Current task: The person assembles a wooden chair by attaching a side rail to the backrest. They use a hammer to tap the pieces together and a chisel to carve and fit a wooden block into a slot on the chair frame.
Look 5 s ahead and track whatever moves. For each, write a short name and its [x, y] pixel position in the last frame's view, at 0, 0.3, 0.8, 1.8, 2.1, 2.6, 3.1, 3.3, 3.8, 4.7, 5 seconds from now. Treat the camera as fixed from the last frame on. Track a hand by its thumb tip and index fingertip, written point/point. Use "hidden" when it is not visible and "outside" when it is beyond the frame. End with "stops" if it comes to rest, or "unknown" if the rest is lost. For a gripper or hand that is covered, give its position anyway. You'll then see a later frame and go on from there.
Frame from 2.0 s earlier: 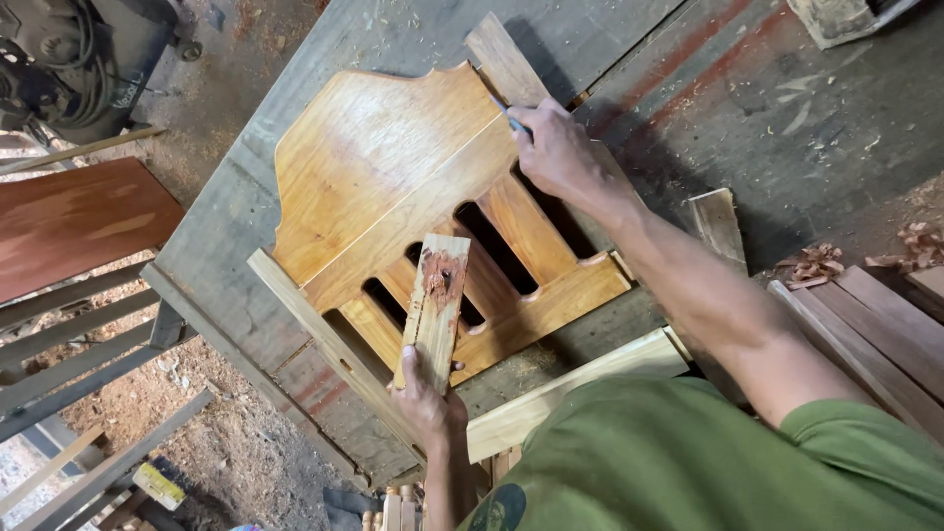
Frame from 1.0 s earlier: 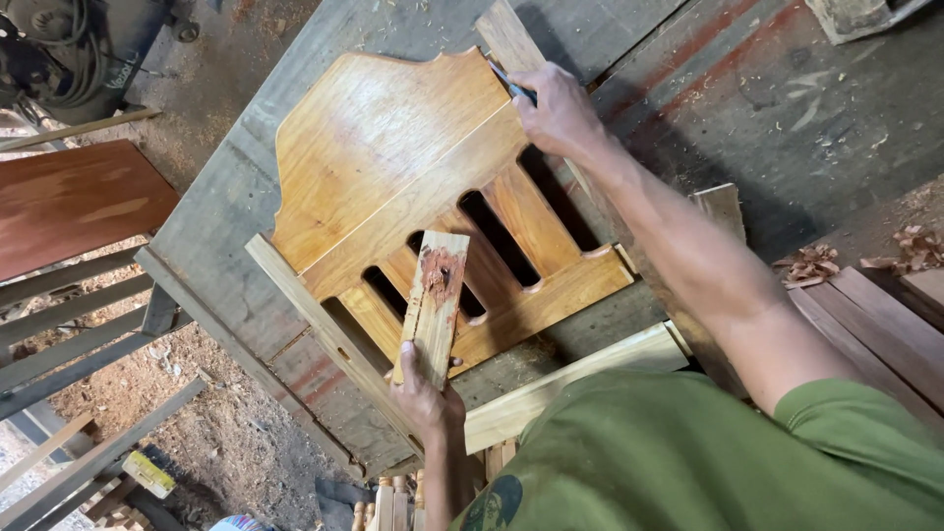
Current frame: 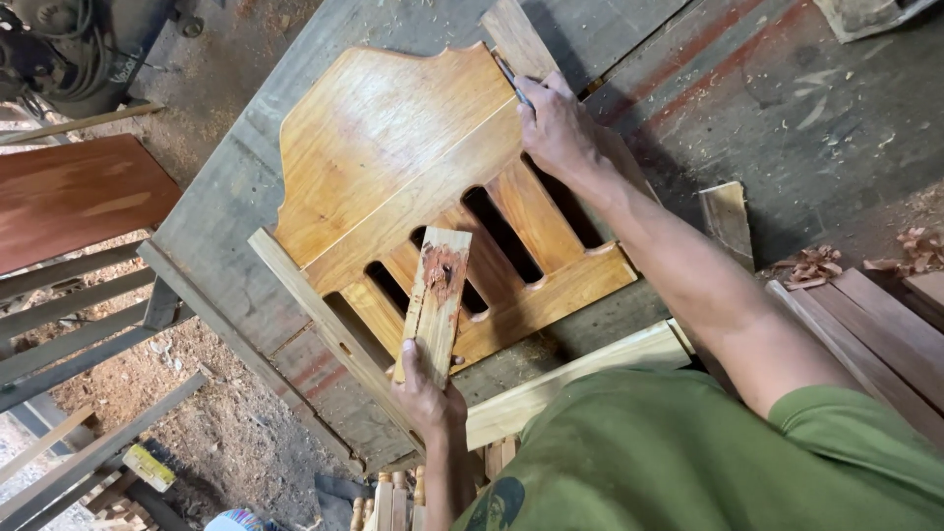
wooden board with reddish glue: [435, 307] [437, 306] [444, 282] [431, 277] [418, 289] [430, 283] [432, 280] [426, 283] [428, 284] [420, 292] [424, 291]
blue-handled chisel: [519, 91] [528, 107] [515, 193] [513, 275] [547, 153] [534, 113] [547, 95] [537, 88] hidden hidden hidden
left hand: [409, 348]/[419, 345] [409, 347]/[418, 340] [418, 318]/[429, 317] [412, 308]/[425, 306] [399, 325]/[411, 325] [407, 324]/[423, 319] [408, 318]/[424, 317] [402, 323]/[404, 332] [405, 321]/[416, 315] [397, 331]/[404, 329] [400, 329]/[409, 325]
right hand: [523, 108]/[513, 83] [524, 115]/[519, 89] [522, 198]/[502, 176] [516, 266]/[491, 254] [550, 166]/[539, 140] [531, 123]/[530, 102] [554, 109]/[544, 94] [551, 97]/[536, 88] [544, 72]/[558, 93] [520, 64]/[550, 84] [526, 61]/[538, 87]

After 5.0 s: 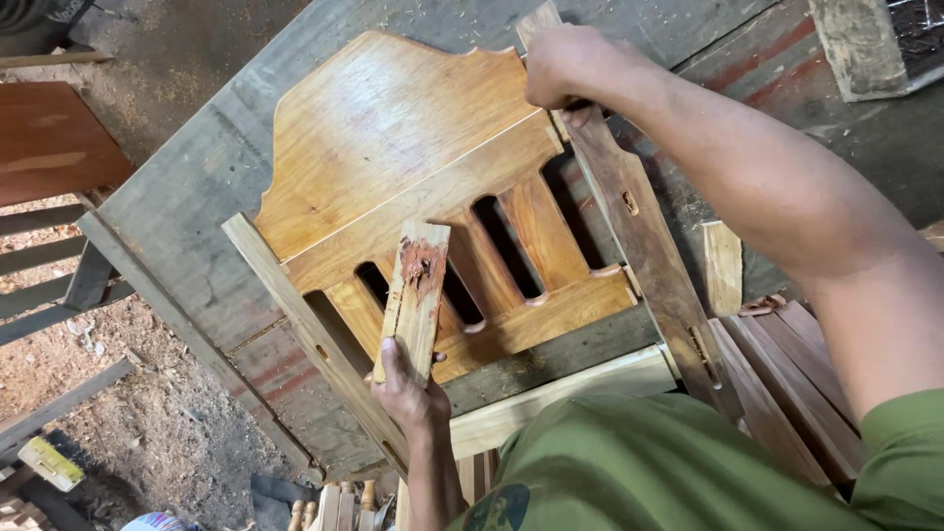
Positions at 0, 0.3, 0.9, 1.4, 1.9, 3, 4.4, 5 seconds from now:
wooden board with reddish glue: [415, 302] [415, 301] [409, 304] [407, 315] [388, 385] outside [766, 103] [768, 122]
blue-handled chisel: hidden hidden hidden [531, 28] [550, 312] [545, 497] [829, 129] [852, 143]
darker wooden side rail with slots and turned foot: [652, 252] [652, 252] [652, 252] [652, 252] [652, 252] [652, 252] [652, 252] [623, 243]
left hand: [386, 342]/[395, 337] [387, 339]/[398, 335] [383, 342]/[388, 340] [384, 353]/[396, 346] [377, 399]/[389, 395] outside [754, 162]/[700, 150] [671, 324]/[687, 285]
right hand: [555, 81]/[563, 109] [557, 68]/[573, 97] [561, 63]/[565, 94] [545, 25]/[537, 28] [537, 320]/[530, 298] [531, 493]/[517, 487] [829, 147]/[836, 123] outside

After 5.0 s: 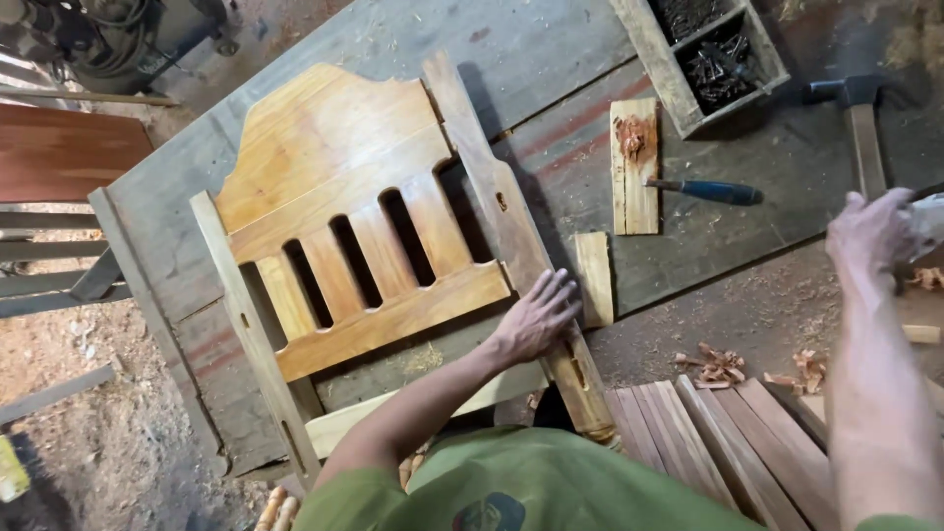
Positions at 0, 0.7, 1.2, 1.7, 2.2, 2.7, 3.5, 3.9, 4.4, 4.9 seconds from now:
claw hammer with wooden handle: [869, 159] [559, 147] [539, 156] [646, 290] [727, 417] [705, 408] [721, 385] [752, 383] [731, 404] [767, 403]
small pale wooden block: [593, 279] [593, 279] [593, 279] [593, 279] [615, 283] [574, 277] [584, 311] [586, 317] [577, 315] [573, 320]
darker wooden side rail with slots and turned foot: [524, 254] [520, 247] [517, 246] [533, 246] [539, 266] [539, 266] [539, 266] [534, 257] [527, 255] [523, 262]
left hand: [568, 337]/[585, 302] [588, 355]/[586, 306] [588, 349]/[581, 312] [588, 322]/[589, 296] [637, 280]/[619, 230] [546, 277]/[561, 260] [579, 300]/[572, 281] [581, 297]/[571, 287] [568, 302]/[563, 290] [562, 302]/[557, 290]
right hand: [857, 193]/[889, 203] [546, 181]/[563, 180] [531, 189]/[539, 183] [627, 313]/[642, 333] [692, 434]/[701, 453] [674, 418]/[684, 432] [704, 401]/[702, 404] [728, 398]/[731, 401] [713, 420]/[716, 423] [739, 412]/[748, 401]

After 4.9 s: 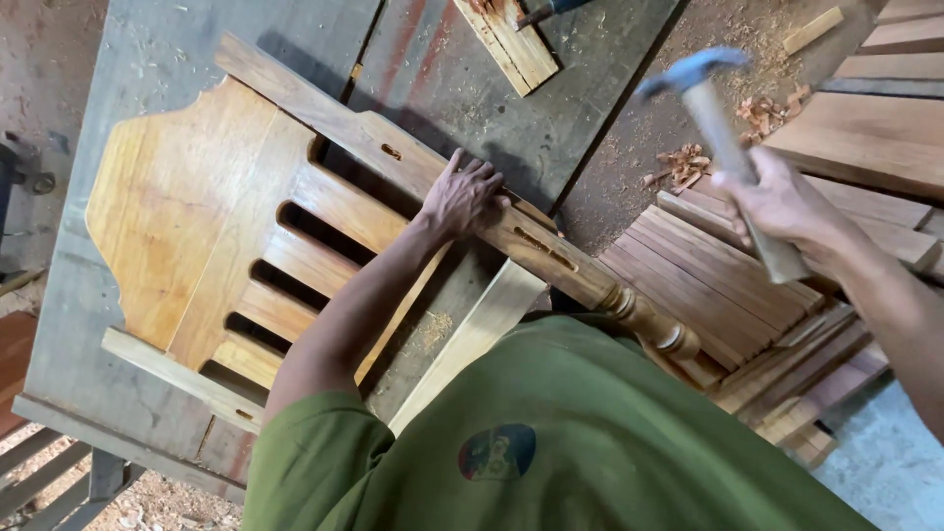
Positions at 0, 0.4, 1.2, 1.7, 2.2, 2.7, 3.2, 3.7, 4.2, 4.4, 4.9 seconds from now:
claw hammer with wooden handle: [732, 156] [687, 211] [651, 142] [422, 52] [416, 47] [421, 92] [476, 95] [498, 189] [496, 126] [513, 135] [445, 338]
small pale wooden block: [525, 207] [519, 212] [421, 96] [288, 64] [261, 76] [257, 85] [280, 79] [304, 485] [310, 446] [289, 524] outside
slatted wooden chair backrest frame: [254, 236] [254, 236] [254, 236] [254, 236] [254, 236] [254, 236] [254, 236] [270, 247] [264, 217] [266, 227] [288, 266]
darker wooden side rail with slots and turned foot: [445, 186] [439, 186] [446, 189] [446, 189] [437, 198] [435, 200] [418, 195] [419, 198] [422, 153] [423, 175] [480, 208]
left hand: [504, 198]/[494, 190] [502, 198]/[493, 186] [444, 123]/[430, 90] [304, 113]/[288, 94] [311, 86]/[295, 79] [312, 87]/[297, 91] [289, 151]/[256, 111] [322, 470]/[336, 474] [329, 433]/[336, 440] [331, 495]/[324, 499] outside
right hand: [713, 182]/[715, 169] [685, 229]/[684, 213] [639, 175]/[646, 165] [430, 78]/[426, 69] [418, 84]/[426, 61] [431, 108]/[437, 102] [472, 137]/[481, 115] [499, 236]/[516, 212] [511, 181]/[522, 152] [507, 189]/[529, 157] [461, 371]/[482, 365]

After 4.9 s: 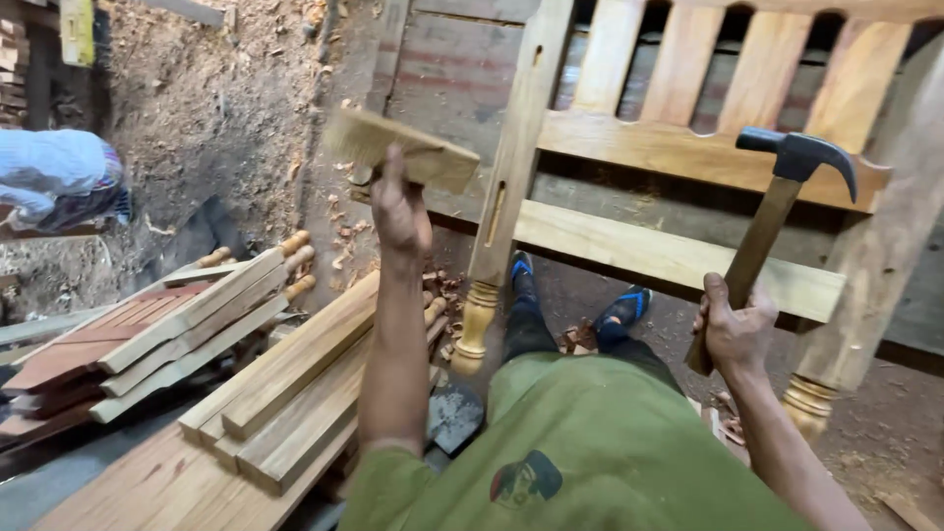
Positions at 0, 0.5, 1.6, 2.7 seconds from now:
claw hammer with wooden handle: [755, 246] [623, 274] [622, 251] [566, 238]
small pale wooden block: [401, 150] [491, 124] [536, 160] [537, 164]
left hand: [396, 151]/[408, 144] [485, 120]/[474, 88] [540, 157]/[514, 155] [546, 162]/[519, 166]
right hand: [711, 270]/[714, 290] [591, 288]/[592, 302] [599, 246]/[596, 251] [548, 241]/[551, 248]

